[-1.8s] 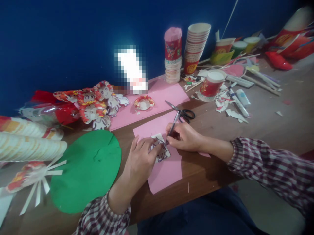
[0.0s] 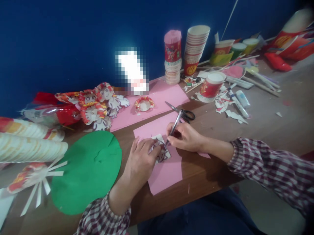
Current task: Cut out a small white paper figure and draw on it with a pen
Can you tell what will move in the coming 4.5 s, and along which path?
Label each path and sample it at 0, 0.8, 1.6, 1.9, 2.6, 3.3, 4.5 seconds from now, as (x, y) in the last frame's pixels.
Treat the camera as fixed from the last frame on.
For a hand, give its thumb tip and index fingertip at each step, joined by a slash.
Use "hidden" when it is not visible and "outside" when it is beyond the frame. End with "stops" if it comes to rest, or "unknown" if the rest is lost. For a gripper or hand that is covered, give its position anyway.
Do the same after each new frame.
black and silver pen: (174, 127) (181, 128) (176, 130) stops
right hand: (170, 139)/(168, 138) (168, 133)/(163, 132) (166, 139)/(167, 141) stops

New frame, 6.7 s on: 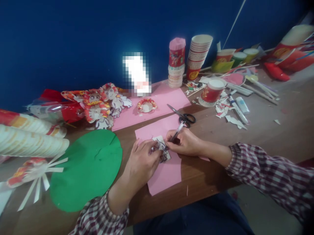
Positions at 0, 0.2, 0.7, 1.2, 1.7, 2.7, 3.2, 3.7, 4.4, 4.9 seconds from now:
black and silver pen: (176, 134) (176, 134) (176, 134) (176, 134) (176, 134) (179, 147) (178, 145) (181, 143) (176, 135) (176, 135)
right hand: (168, 144)/(168, 145) (168, 144)/(168, 145) (168, 144)/(168, 145) (168, 145)/(169, 146) (168, 146)/(169, 146) (166, 144)/(159, 143) (167, 144)/(161, 143) (167, 141)/(160, 139) (168, 142)/(169, 147) (167, 142)/(169, 146)

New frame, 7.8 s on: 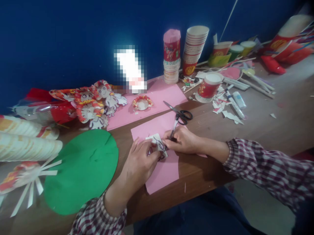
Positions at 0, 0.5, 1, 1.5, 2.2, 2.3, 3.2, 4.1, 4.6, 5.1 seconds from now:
right hand: (165, 141)/(170, 147) (165, 139)/(168, 145) (165, 139)/(163, 138) (163, 140)/(163, 140) stops

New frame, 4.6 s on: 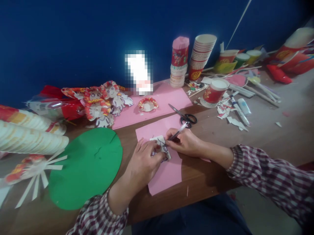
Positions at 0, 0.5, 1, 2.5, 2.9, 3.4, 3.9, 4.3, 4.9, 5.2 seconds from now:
black and silver pen: (177, 134) (177, 134) (184, 127) (172, 133) stops
right hand: (167, 142)/(167, 141) (168, 143)/(167, 142) (170, 135)/(167, 136) (164, 142)/(164, 142) stops

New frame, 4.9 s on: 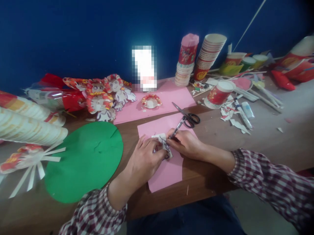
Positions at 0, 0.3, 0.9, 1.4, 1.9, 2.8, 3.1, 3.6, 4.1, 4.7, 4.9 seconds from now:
black and silver pen: (176, 130) (176, 130) (176, 131) (175, 131) (175, 131) (176, 129) (193, 117) (184, 138) stops
right hand: (168, 140)/(168, 142) (168, 141)/(169, 142) (168, 141)/(168, 142) (169, 142)/(169, 143) (168, 143)/(168, 143) (170, 142)/(170, 143) (179, 130)/(179, 132) (174, 146)/(172, 146) stops

